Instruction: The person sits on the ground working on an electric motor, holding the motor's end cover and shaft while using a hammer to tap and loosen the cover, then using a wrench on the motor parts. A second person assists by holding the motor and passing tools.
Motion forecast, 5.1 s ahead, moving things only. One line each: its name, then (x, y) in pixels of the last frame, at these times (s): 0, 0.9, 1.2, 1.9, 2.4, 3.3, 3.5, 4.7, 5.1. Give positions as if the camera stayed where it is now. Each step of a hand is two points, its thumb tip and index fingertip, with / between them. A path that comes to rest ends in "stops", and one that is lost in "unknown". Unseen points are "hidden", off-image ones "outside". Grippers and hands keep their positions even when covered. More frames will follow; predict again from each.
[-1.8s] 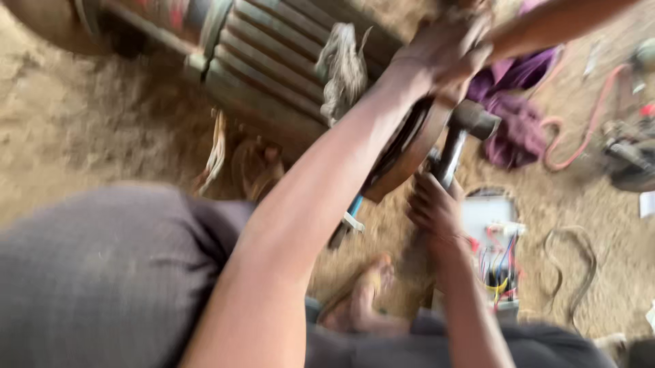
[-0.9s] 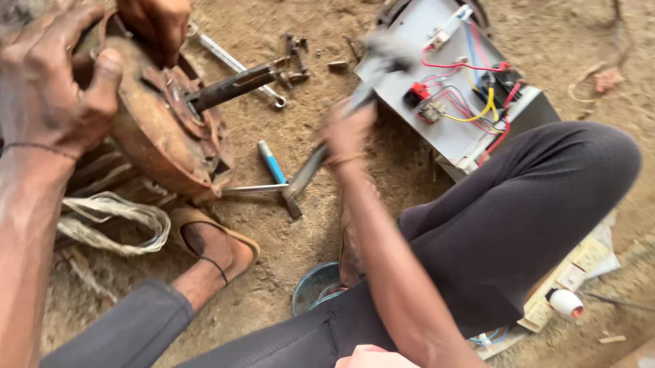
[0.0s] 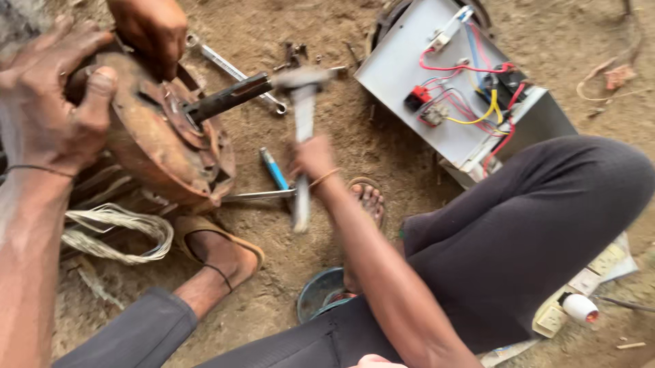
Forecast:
steel hammer: (304, 133) (258, 151) (292, 148) (310, 159) (366, 110) (217, 136) (266, 134) (349, 117) (301, 152)
left hand: (100, 78)/(102, 39) (117, 63)/(108, 32) (136, 47)/(128, 19) outside (136, 31)/outside (113, 42)/outside (116, 44)/outside (118, 69)/(84, 38) (125, 46)/(89, 16)
right hand: (292, 139)/(292, 143) (250, 158)/(254, 154) (268, 140)/(283, 147) (298, 136)/(291, 154) (353, 95)/(361, 115) (222, 141)/(230, 142) (252, 158)/(256, 155) (317, 116)/(319, 121) (290, 155)/(294, 163)

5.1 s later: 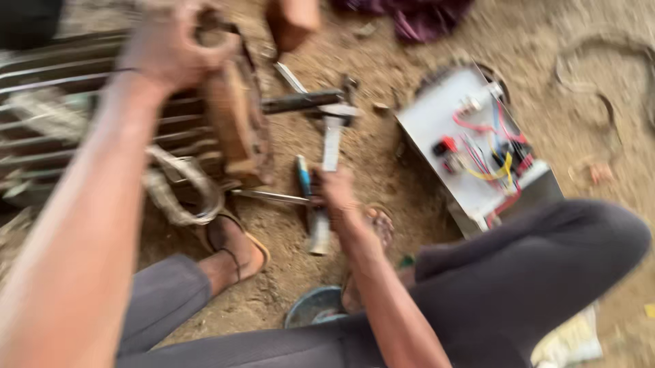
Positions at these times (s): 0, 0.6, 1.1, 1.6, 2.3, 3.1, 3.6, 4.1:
steel hammer: (330, 169) (436, 109) (382, 108) (380, 131) (326, 164) (331, 163) (324, 169) (309, 173)
left hand: (235, 40)/(213, 10) (240, 21)/(225, 20) (236, 26)/(223, 21) (240, 14)/(210, 1) (238, 29)/(212, 10) outside (259, 12)/outside (206, 46)/(192, 17)
right hand: (319, 169)/(321, 177) (405, 109)/(402, 118) (345, 119)/(351, 120) (363, 136)/(364, 141) (312, 164)/(314, 167) (321, 145)/(318, 157) (326, 149)/(311, 160) (307, 150)/(302, 162)

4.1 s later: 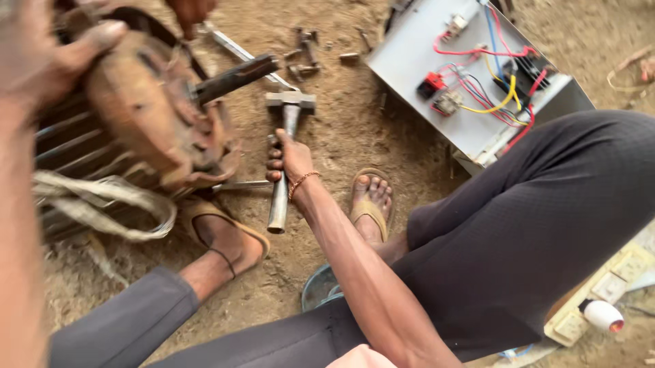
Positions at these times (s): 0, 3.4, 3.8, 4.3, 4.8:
steel hammer: (286, 149) (280, 177) (254, 97) (285, 133) (355, 150)
left hand: (107, 39)/(84, 9) (123, 4)/outside outside outside (101, 13)/(100, 4)
right hand: (277, 125)/(276, 139) (261, 201)/(270, 197) (244, 106)/(254, 105) (273, 153)/(277, 147) (347, 144)/(350, 151)

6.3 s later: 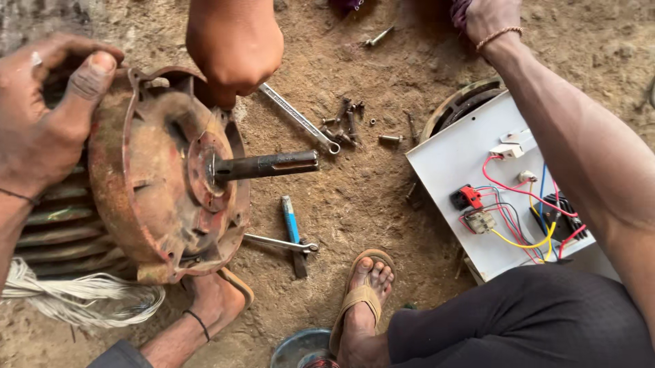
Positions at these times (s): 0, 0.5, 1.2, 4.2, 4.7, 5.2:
maroon rag: (459, 8) (453, 12) (456, 40) (397, 146) stops
steel bolt: hidden hidden hidden (237, 214) (220, 219) (190, 246)
left hand: (113, 64)/(117, 58) (113, 67)/(121, 68) (145, 57)/(124, 20) unknown

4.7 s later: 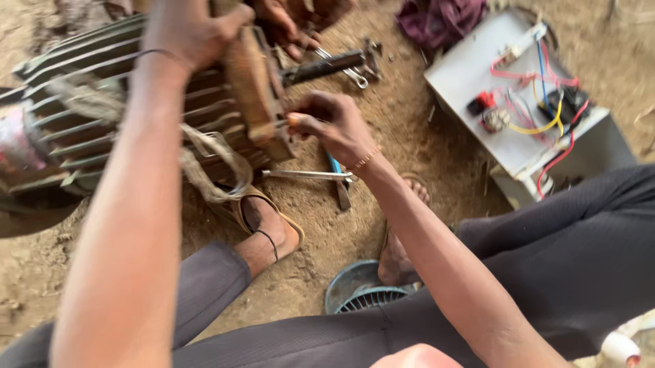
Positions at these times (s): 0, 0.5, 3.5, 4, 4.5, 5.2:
steel bolt: (283, 123) (262, 144) (298, 129) (299, 125) (293, 128) (283, 133)
left hand: (244, 17)/(227, 3) (202, 37)/(201, 6) outside outside outside outside
right hand: (292, 118)/(291, 118) (276, 142)/(276, 141) (294, 126)/(291, 115) (290, 124)/(289, 109) (322, 164)/(325, 138) (284, 137)/(278, 115)

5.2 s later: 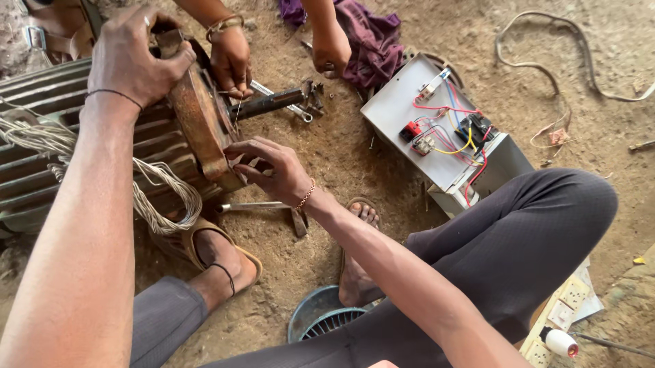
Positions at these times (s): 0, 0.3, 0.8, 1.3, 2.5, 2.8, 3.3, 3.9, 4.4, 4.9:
maroon rag: (370, 46) (370, 46) (370, 46) (370, 46) (370, 46) (361, 42) (362, 44) (394, 72) (341, 127) (382, 181)
left hand: (182, 50)/(169, 37) (179, 50)/(167, 36) (179, 52)/(170, 39) (180, 49)/(168, 36) (178, 49)/(160, 24) (178, 61)/(170, 42) (179, 57)/(157, 18) (406, 101)/(373, 55) (312, 107)/(306, 111) (325, 133)/(311, 120)
right hand: (233, 168)/(225, 148) (231, 167)/(226, 150) (232, 165)/(224, 148) (228, 165)/(218, 147) (323, 164)/(341, 113) (358, 24)/outside outside (399, 78)/(370, 67) (364, 137)/(331, 128) (330, 145)/(333, 136)

